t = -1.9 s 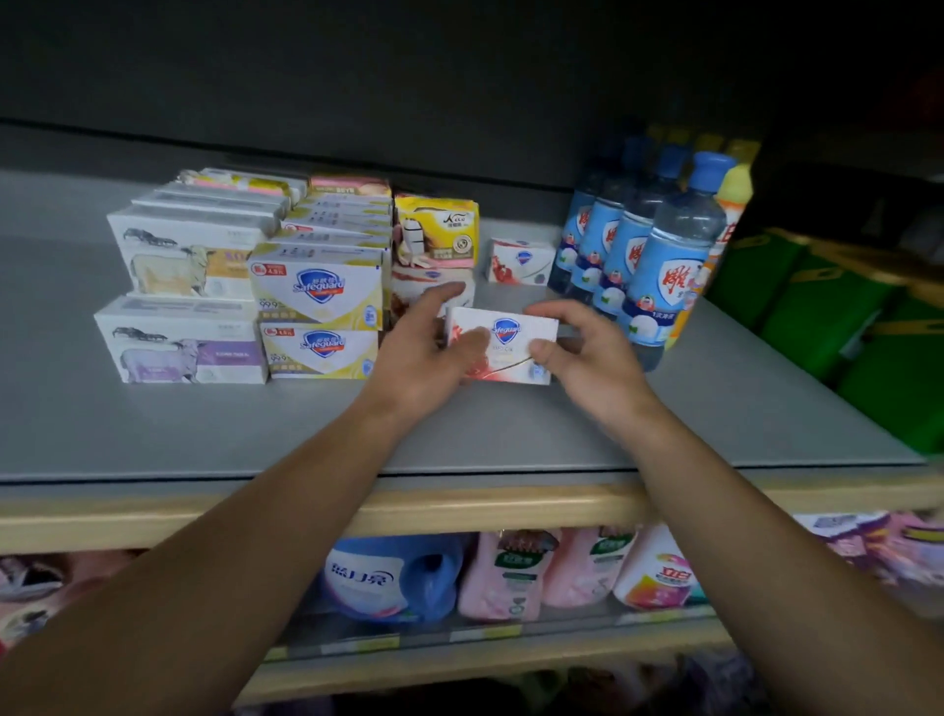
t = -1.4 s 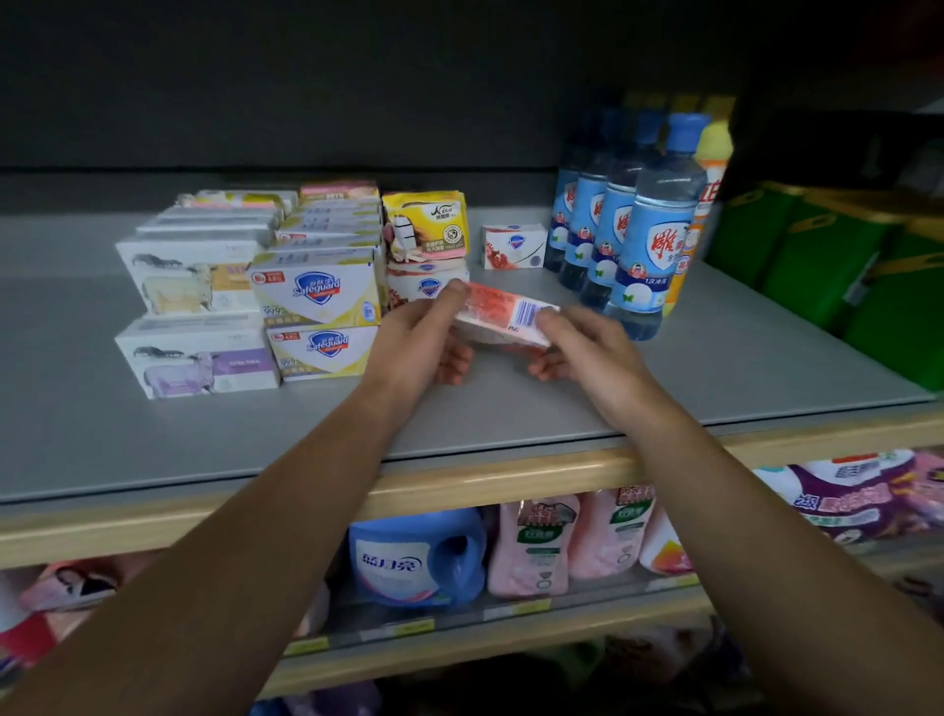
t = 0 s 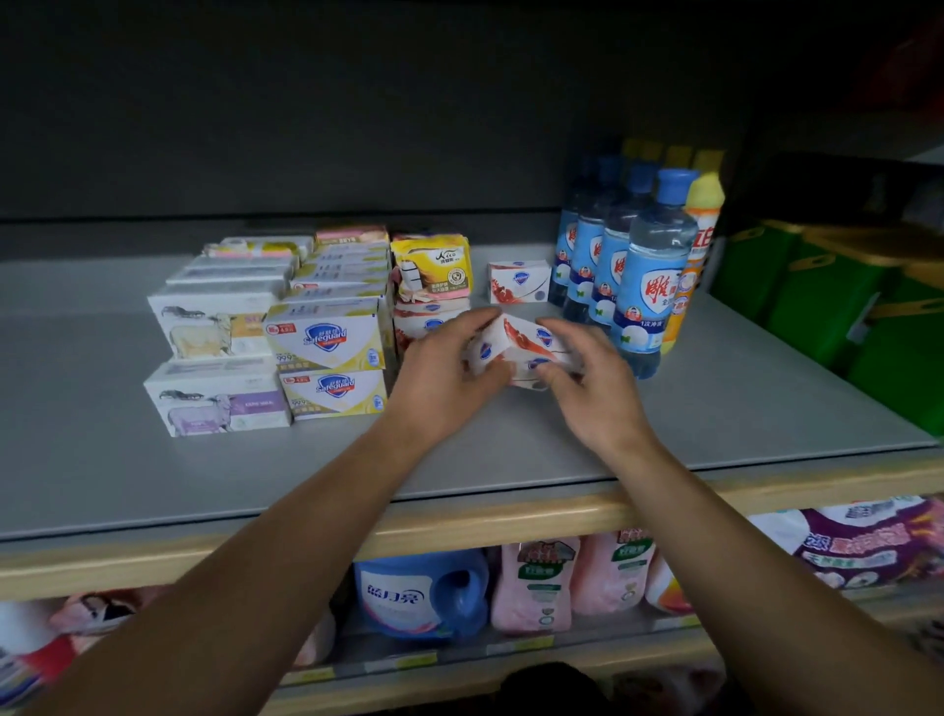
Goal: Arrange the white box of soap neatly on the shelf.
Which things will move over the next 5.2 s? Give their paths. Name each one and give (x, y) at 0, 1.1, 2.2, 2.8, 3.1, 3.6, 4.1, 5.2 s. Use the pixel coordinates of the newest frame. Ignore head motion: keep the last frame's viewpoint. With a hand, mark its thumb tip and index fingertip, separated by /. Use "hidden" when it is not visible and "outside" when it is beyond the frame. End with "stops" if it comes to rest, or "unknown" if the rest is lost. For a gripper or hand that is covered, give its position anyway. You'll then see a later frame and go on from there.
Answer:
white soap box with red pomegranate print: (522, 348) (512, 307) (528, 285) stops
white soap box with red pomegranate print: (429, 325) (429, 325) (430, 327) (419, 235) (395, 223) (415, 233) (392, 225) (437, 227)
left hand: (508, 360)/(498, 307) (405, 262)/(399, 268) (398, 264)/(401, 268) (386, 221)/(383, 184) (376, 220)/(374, 186) (374, 208)/(385, 244) (371, 220)/(371, 191) (430, 244)/(432, 182)
right hand: (539, 364)/(542, 319) (513, 328)/(520, 281) (448, 334)/(450, 302) (453, 246)/(453, 221) (410, 277)/(430, 215) (457, 241)/(432, 267) (430, 254)/(445, 204) (469, 244)/(477, 209)

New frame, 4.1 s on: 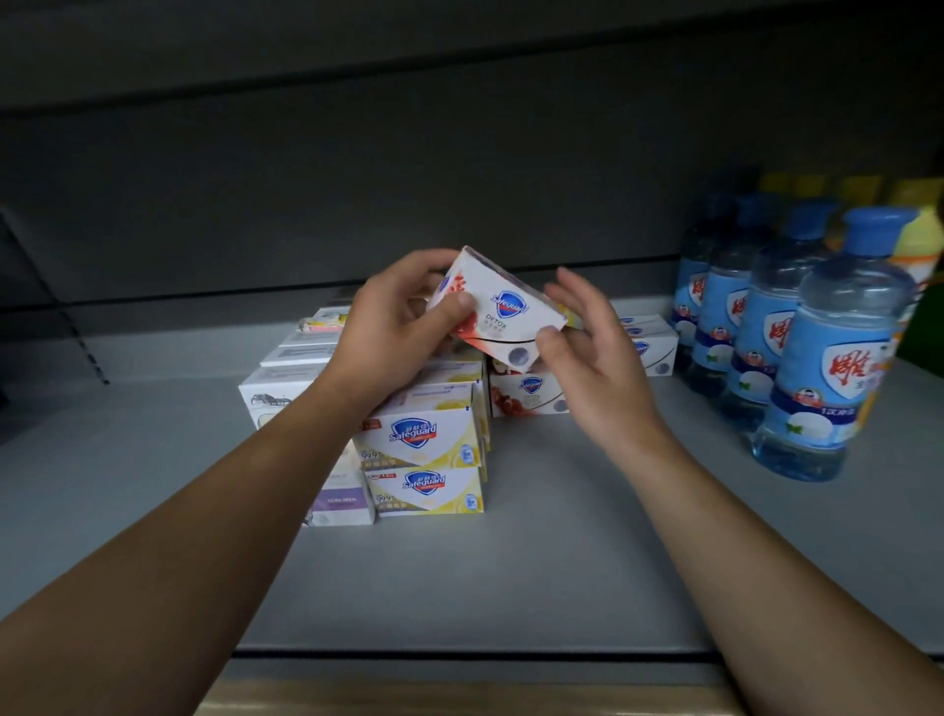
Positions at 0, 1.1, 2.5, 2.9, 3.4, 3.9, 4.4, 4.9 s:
white soap box with red pomegranate print: (497, 309) (547, 311) (654, 369) stops
yellow soap packet: (531, 331) (531, 331) (531, 331) (531, 331) (543, 330) (579, 331) (592, 321) (589, 325)
left hand: (467, 293)/(467, 260) (536, 318)/(538, 245) (628, 347)/(631, 342) (655, 347)/(643, 334) (542, 332)/(534, 298) (567, 336)/(586, 295) (573, 310)/(577, 292) (570, 302)/(583, 284)
right hand: (536, 330)/(553, 269) (581, 314)/(589, 271) (647, 461)/(657, 426) (649, 460)/(659, 431) (606, 389)/(616, 359) (586, 346)/(601, 293) (586, 363)/(625, 285) (612, 335)/(609, 308)

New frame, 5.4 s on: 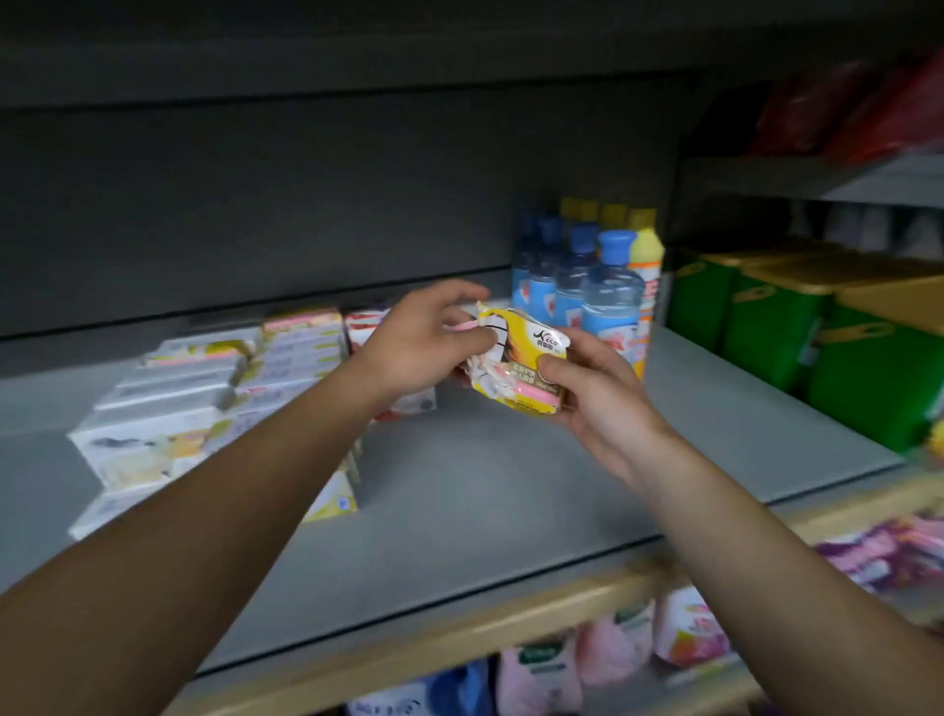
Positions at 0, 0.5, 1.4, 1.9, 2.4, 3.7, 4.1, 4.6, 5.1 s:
yellow soap packet: (518, 360) (753, 424) (755, 405) (775, 415) stops
white soap box with red pomegranate print: (409, 402) (409, 402) (409, 402) (409, 402) (390, 391) (390, 338) (405, 332) stops
left hand: (498, 337)/(493, 300) (585, 484)/(557, 450) (574, 482)/(555, 450) (451, 350)/(452, 331) (365, 342)/(362, 335) (372, 309)/(355, 331) (391, 347)/(379, 281) (381, 336)/(376, 294) (380, 340)/(377, 290)
right hand: (535, 368)/(529, 337) (790, 425)/(803, 400) (772, 440)/(787, 400) (515, 411)/(515, 368) (406, 403)/(411, 356) (418, 335)/(406, 340) (430, 347)/(428, 321) (428, 336)/(431, 298) (418, 352)/(430, 298)

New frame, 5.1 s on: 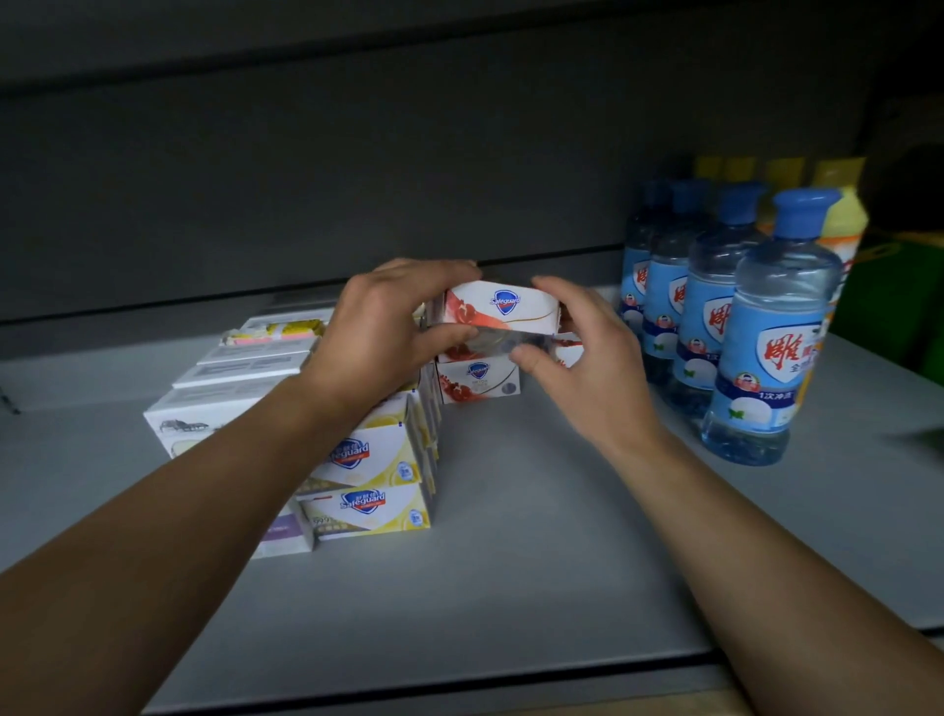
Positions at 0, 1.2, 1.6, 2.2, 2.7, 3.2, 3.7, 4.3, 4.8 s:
white soap box with red pomegranate print: (500, 317) (584, 377) (594, 373) (618, 361) stops
white soap box with red pomegranate print: (479, 331) (479, 331) (479, 331) (472, 333) (475, 308) (480, 314) (496, 311) (499, 313) (502, 318)
left hand: (472, 329)/(472, 269) (472, 320)/(470, 331) (463, 316)/(467, 324) (439, 299)/(444, 296) (449, 301)/(451, 258) (453, 285)/(461, 269) (461, 292)/(467, 298) (472, 323)/(465, 269) (475, 334)/(465, 270)
right hand: (516, 346)/(535, 281) (573, 417)/(572, 347) (573, 413)/(577, 342) (488, 340)/(495, 290) (492, 361)/(522, 265) (508, 349)/(518, 292) (531, 318)/(516, 320) (522, 349)/(536, 282) (526, 343)/(534, 288)

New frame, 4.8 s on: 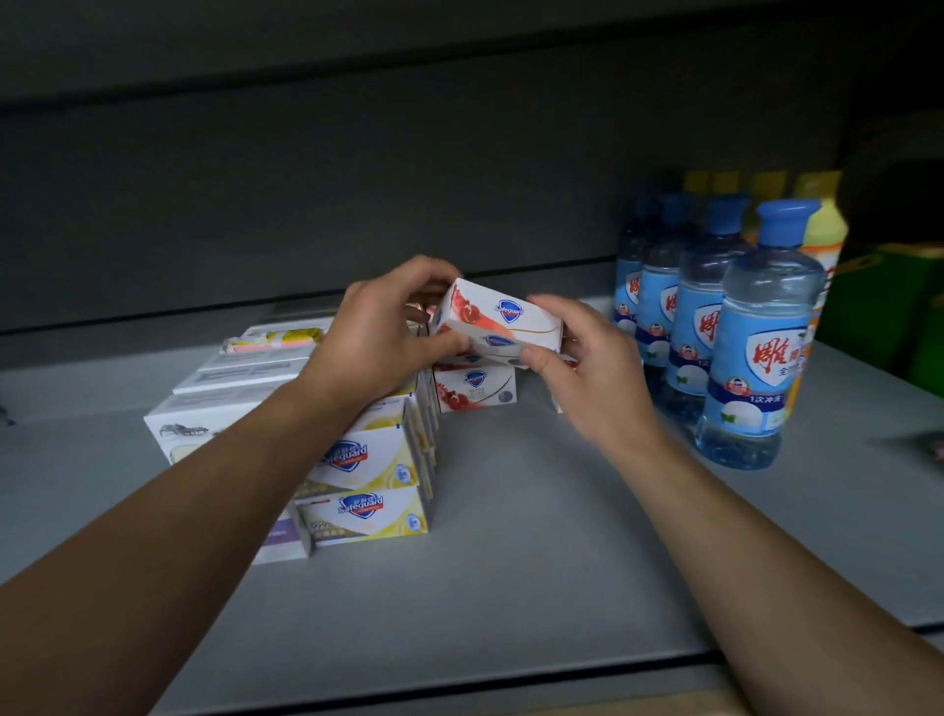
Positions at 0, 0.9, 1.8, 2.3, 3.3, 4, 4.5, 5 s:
white soap box with red pomegranate print: (499, 323) (633, 366) (630, 400) (633, 398) (603, 384) stops
white soap box with red pomegranate print: (475, 385) (475, 385) (475, 385) (475, 385) (468, 385) (491, 337) (514, 321) (530, 328)
left hand: (472, 339)/(463, 277) (596, 351)/(583, 315) (592, 387)/(586, 357) (607, 388)/(586, 359) (416, 338)/(416, 337) (417, 334)/(418, 331) (494, 309)/(493, 292) (492, 271)/(488, 329)
right hand: (522, 349)/(529, 295) (669, 502)/(668, 448) (664, 513)/(664, 478) (664, 512)/(665, 478) (466, 395)/(467, 353) (505, 344)/(506, 299) (522, 356)/(542, 285) (575, 302)/(542, 347)

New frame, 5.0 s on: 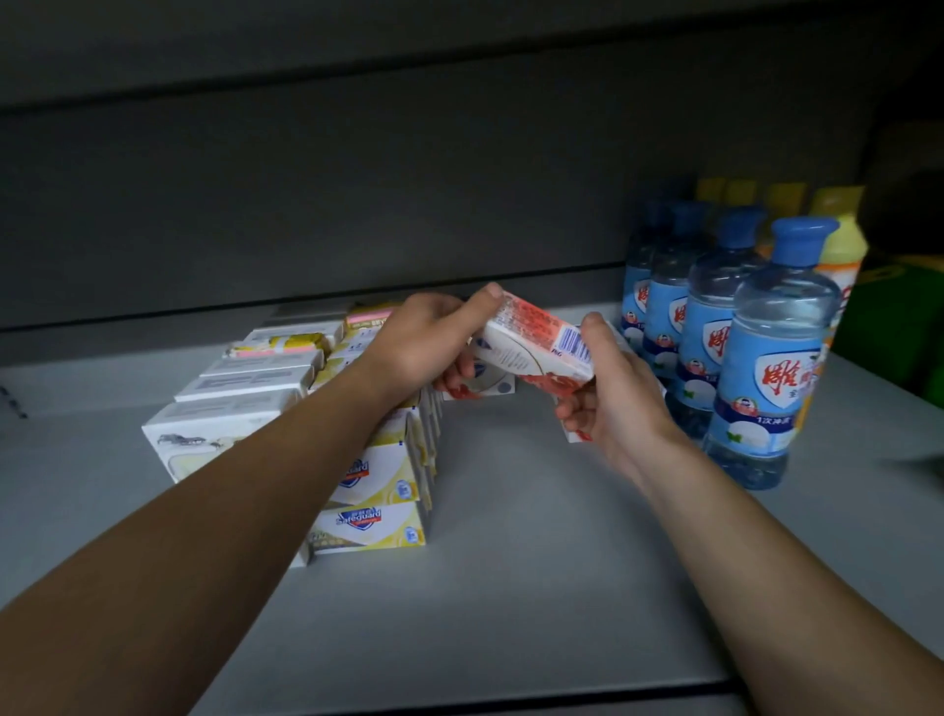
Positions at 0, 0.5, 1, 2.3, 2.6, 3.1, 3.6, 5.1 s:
white soap box with red pomegranate print: (533, 341) (523, 340) (523, 343) (617, 454) (617, 440) (617, 429) (612, 403) (610, 437)
white soap box with red pomegranate print: (470, 330) (470, 330) (470, 330) (470, 330) (470, 330) (470, 330) (481, 329) (536, 360)
left hand: (495, 284)/(491, 341) (500, 308)/(501, 307) (496, 325)/(503, 309) (508, 342)/(518, 348) (506, 324)/(508, 323) (498, 326)/(505, 335) (490, 319)/(486, 300) (537, 340)/(528, 314)
right hand: (580, 315)/(545, 360) (531, 379)/(554, 299) (530, 376)/(542, 310) (644, 471)/(628, 418) (602, 484)/(606, 406) (588, 469)/(597, 395) (566, 406)/(585, 378) (573, 385)/(583, 329)

